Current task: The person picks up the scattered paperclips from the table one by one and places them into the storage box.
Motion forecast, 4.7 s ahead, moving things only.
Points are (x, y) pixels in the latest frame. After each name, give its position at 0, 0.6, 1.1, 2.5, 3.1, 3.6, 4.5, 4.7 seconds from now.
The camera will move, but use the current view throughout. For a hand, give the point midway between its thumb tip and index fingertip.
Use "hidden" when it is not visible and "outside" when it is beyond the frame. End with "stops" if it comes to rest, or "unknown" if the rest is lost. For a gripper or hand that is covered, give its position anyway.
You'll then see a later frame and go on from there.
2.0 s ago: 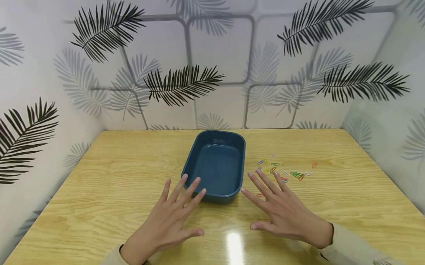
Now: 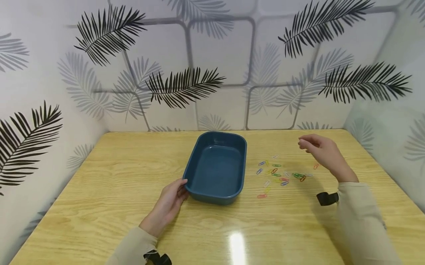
pink paperclip: (315, 166) (315, 166) (315, 168) (312, 170) (290, 164) (268, 163) (236, 178) (233, 179)
right hand: (294, 139) (310, 153) (309, 164) (304, 161) (284, 156) (264, 156) (234, 166) (231, 169)

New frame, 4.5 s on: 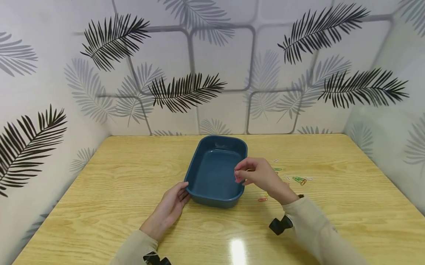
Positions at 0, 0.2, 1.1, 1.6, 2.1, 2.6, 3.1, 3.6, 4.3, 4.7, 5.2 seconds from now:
right hand: (235, 169) (233, 171) (233, 170) (233, 169) (233, 168) (233, 169) (243, 168) (256, 170) (263, 180) stops

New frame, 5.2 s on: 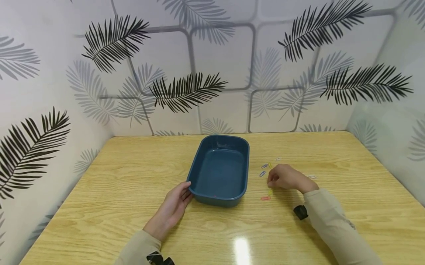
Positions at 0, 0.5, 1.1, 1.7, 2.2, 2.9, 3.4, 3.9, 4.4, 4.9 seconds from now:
white paperclip: (269, 185) (272, 178) (273, 170) (273, 170) (272, 169) (261, 167) (253, 169) (244, 173) (233, 180) (231, 183)
right hand: (265, 180) (269, 172) (268, 166) (268, 167) (268, 165) (258, 163) (252, 165) (244, 169) (234, 175) (231, 177)

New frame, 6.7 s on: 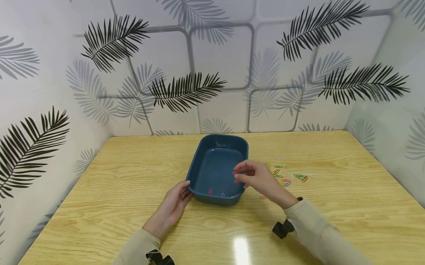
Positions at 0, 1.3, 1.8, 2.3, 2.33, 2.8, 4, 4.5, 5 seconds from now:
white paperclip: (311, 175) (311, 175) (311, 175) (308, 176) (308, 176) (308, 175) (304, 158) (297, 156) (286, 156)
right hand: (234, 170) (299, 153) (301, 164) (301, 171) (301, 171) (302, 172) (296, 155) (290, 152) (281, 153)

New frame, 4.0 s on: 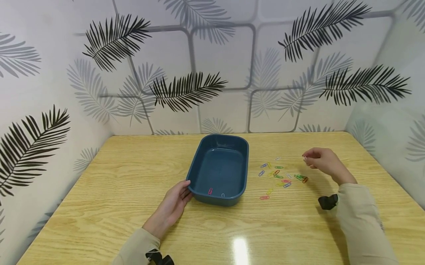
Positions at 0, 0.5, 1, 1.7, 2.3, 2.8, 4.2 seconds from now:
white paperclip: (305, 158) (298, 157) (287, 156) (276, 155) (265, 160) (254, 166) (226, 197)
right hand: (297, 156) (291, 153) (282, 153) (272, 153) (261, 156) (252, 163) (238, 174)

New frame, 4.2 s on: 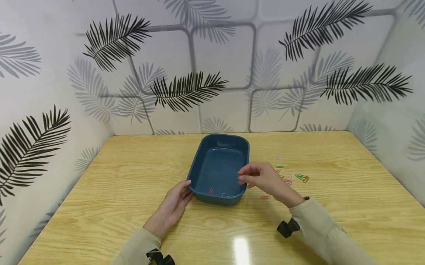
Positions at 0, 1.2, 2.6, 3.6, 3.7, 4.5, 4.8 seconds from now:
pink paperclip: (265, 197) (265, 197) (264, 187) (260, 171) (258, 169) (241, 162) (241, 162)
right hand: (238, 174) (259, 184) (262, 183) (258, 167) (256, 164) (240, 156) (239, 157)

